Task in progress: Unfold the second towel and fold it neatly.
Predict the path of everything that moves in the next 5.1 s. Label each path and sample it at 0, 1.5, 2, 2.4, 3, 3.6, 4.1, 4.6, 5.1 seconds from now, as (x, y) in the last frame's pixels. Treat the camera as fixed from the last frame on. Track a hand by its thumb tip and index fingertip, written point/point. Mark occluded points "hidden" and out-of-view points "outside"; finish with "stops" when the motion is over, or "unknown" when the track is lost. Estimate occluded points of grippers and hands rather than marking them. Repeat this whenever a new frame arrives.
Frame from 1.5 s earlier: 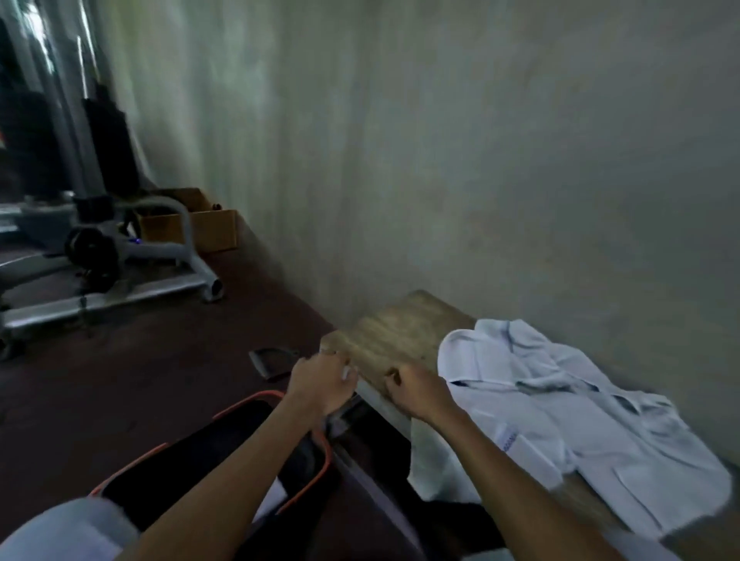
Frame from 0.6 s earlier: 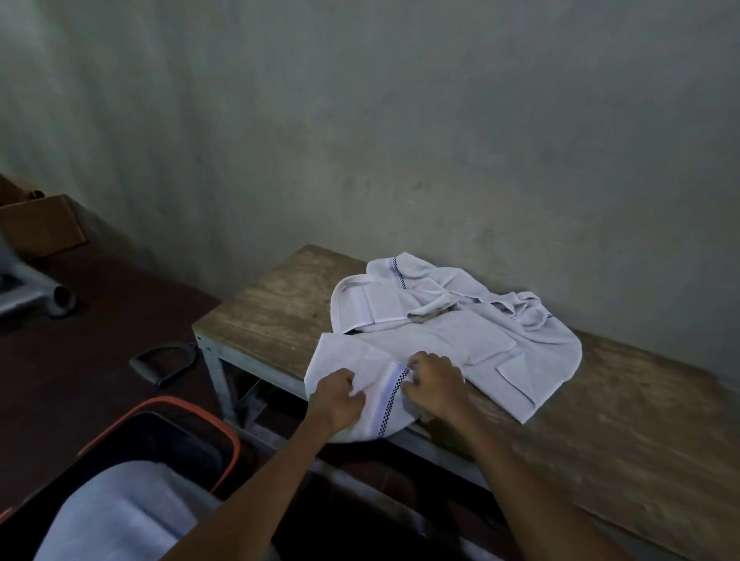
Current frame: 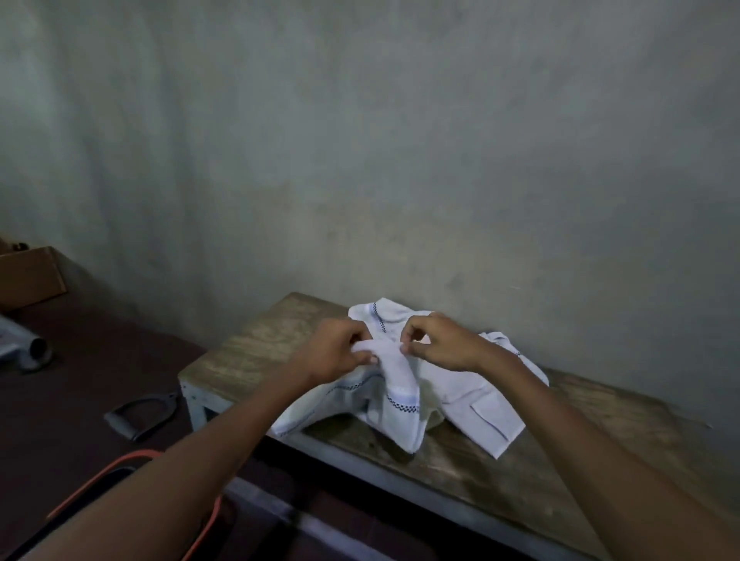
white towel with blue checkered stripe: (376, 393) (500, 201) (542, 224) (537, 206) (511, 412) (476, 446) (477, 450) stops
left hand: (378, 361)/(366, 354) outside (451, 16)/(434, 29) outside (381, 344)/(375, 351) (409, 383)/(405, 388) (438, 363)/(424, 373) (422, 387)/(421, 390) (423, 400)/(422, 402)
right hand: (400, 348)/(404, 349) outside outside outside (701, 397)/(708, 411) (584, 434)/(582, 443) (558, 411)/(553, 415) (578, 453)/(572, 453) (575, 461)/(572, 467)

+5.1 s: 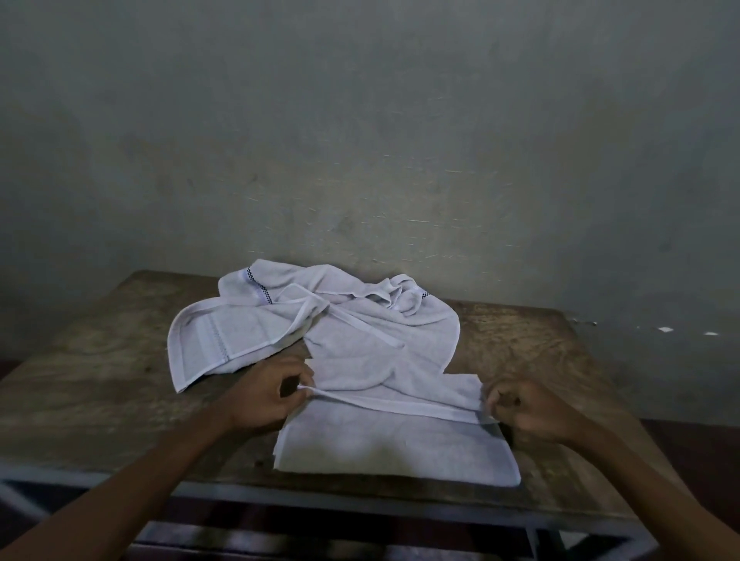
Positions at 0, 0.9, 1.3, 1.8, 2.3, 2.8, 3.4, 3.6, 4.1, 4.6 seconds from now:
white towel with blue checkered stripe: (395, 426) (397, 415) (399, 390) (397, 422) (396, 422) (429, 339) (454, 208) (433, 288) (480, 291) (432, 434)
left hand: (313, 391)/(315, 390) (330, 361)/(326, 350) (324, 298)/(324, 300) (315, 397)/(320, 396) (313, 383)/(320, 381) (313, 228)/(308, 226) (279, 12)/(260, 35) (301, 93)/(287, 113) (333, 264)/(325, 267) (323, 431)/(327, 441)
right hand: (491, 408)/(489, 416) (476, 363)/(479, 364) (498, 316)/(498, 317) (493, 411)/(482, 405) (490, 405)/(487, 401) (584, 224)/(587, 231) (731, 23)/(732, 47) (651, 118)/(665, 142) (645, 281)/(638, 286) (566, 443)/(573, 457)

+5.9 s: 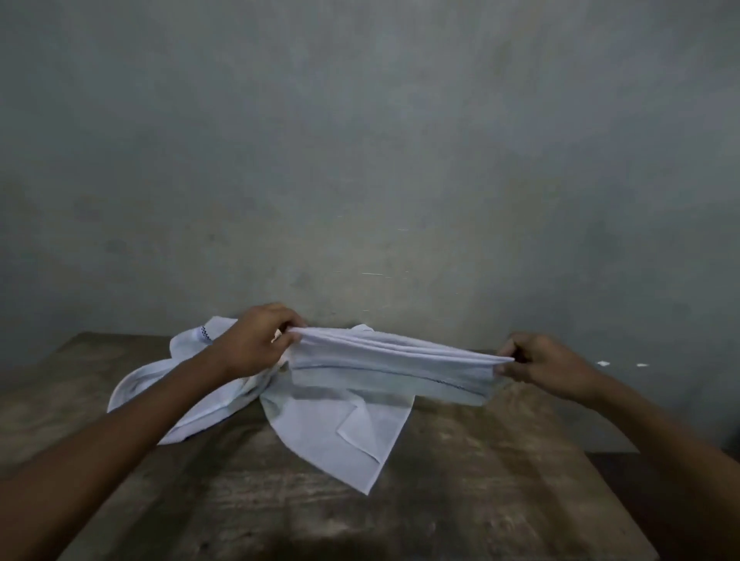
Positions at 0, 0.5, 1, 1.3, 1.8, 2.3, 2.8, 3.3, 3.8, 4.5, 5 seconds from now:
white towel with blue checkered stripe: (395, 364) (411, 440) (405, 461) (402, 468) (401, 465) (392, 466) (381, 463) (431, 469) (460, 459) (457, 469) (451, 474)
left hand: (298, 333)/(301, 333) (308, 373)/(314, 373) (306, 504)/(310, 498) (317, 474)/(323, 457) (342, 471)/(323, 442) (309, 477)/(299, 498) (316, 477)/(307, 485) (387, 458)/(375, 455) (515, 505)/(508, 498) (425, 416)/(420, 409) (411, 483)/(390, 482)
right hand: (499, 368)/(504, 368) (517, 396)/(523, 400) (514, 515)/(510, 511) (489, 497)/(492, 500) (451, 461)/(468, 432) (324, 411)/(314, 402) (329, 401)/(321, 401) (397, 378)/(394, 384) (481, 414)/(484, 409) (484, 431)/(495, 446) (423, 415)/(425, 398)

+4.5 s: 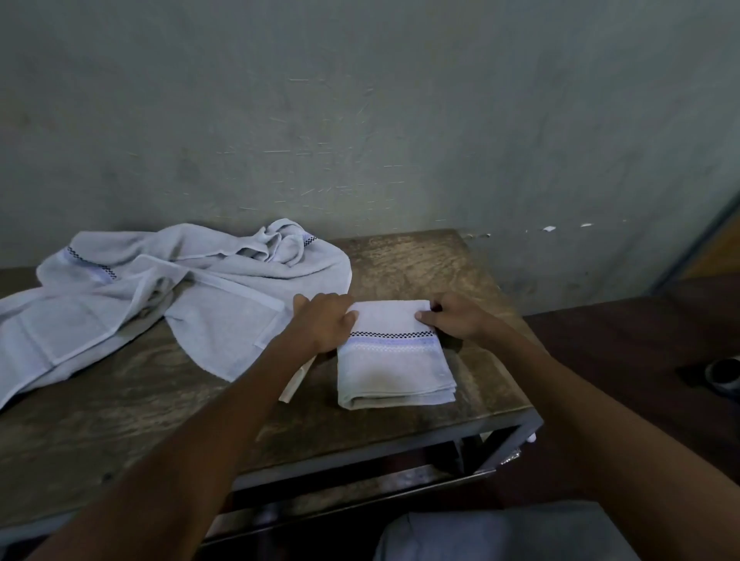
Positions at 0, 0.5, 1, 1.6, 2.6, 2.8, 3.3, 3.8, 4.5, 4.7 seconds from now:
white towel with blue checkered stripe: (393, 353) (378, 361) (333, 371) (330, 374) (340, 369) (341, 366) (340, 369) (339, 369) (340, 368) (334, 370)
left hand: (354, 307)/(351, 301) (335, 376)/(308, 380) (285, 360)/(262, 387) (302, 409)/(284, 436) (370, 344)/(367, 327) (371, 339)/(368, 309) (364, 334)/(365, 309) (364, 335)/(362, 308) (367, 337)/(365, 308) (345, 333)/(342, 308)
right hand: (419, 312)/(431, 325) (346, 306)/(348, 288) (335, 331)/(333, 307) (302, 365)/(301, 325) (419, 353)/(409, 361) (403, 380)/(398, 386) (384, 391)/(381, 377) (374, 400)/(384, 407) (386, 374)/(403, 402) (392, 355)/(410, 366)

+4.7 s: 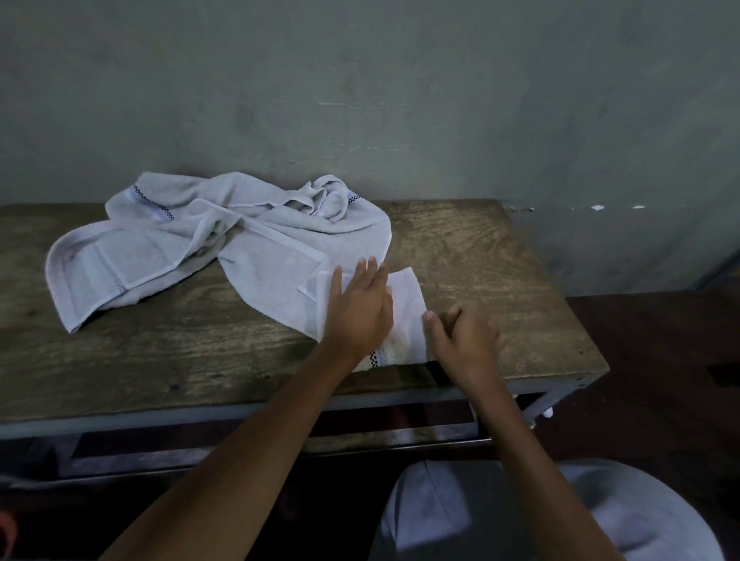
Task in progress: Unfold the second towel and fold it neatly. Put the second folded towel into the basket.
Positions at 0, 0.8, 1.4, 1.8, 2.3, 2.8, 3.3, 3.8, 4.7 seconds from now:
white towel with blue checkered stripe: (372, 319) (367, 320) (361, 291) (175, 278) outside outside outside outside outside
left hand: (386, 286)/(383, 263) (337, 310)/(309, 281) (318, 272)/(315, 274) (83, 244)/(115, 253) outside outside outside outside outside
right hand: (429, 310)/(445, 323) (395, 300)/(408, 309) (402, 263)/(398, 271) (253, 209)/(261, 222) outside outside outside outside outside

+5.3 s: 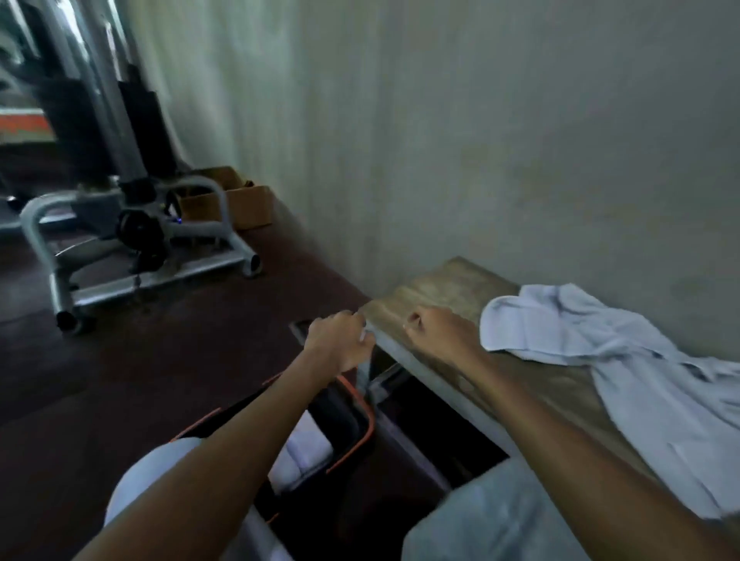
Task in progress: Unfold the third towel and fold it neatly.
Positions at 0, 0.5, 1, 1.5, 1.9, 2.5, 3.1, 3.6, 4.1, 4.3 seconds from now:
white towel with blue checkered stripe: (549, 324) (549, 324) (549, 324) (544, 314) (560, 316) (604, 330) (625, 320) outside outside outside
left hand: (372, 328)/(361, 325) (556, 378)/(534, 370) (498, 357)/(498, 343) (500, 333)/(494, 331) (539, 299)/(536, 299) (710, 241)/(688, 249) (630, 228)/(612, 228) outside outside outside
right hand: (407, 321)/(412, 325) (636, 401)/(634, 398) (554, 358)/(555, 357) (524, 336)/(520, 337) (593, 290)/(584, 295) (739, 244)/(731, 247) outside outside unknown

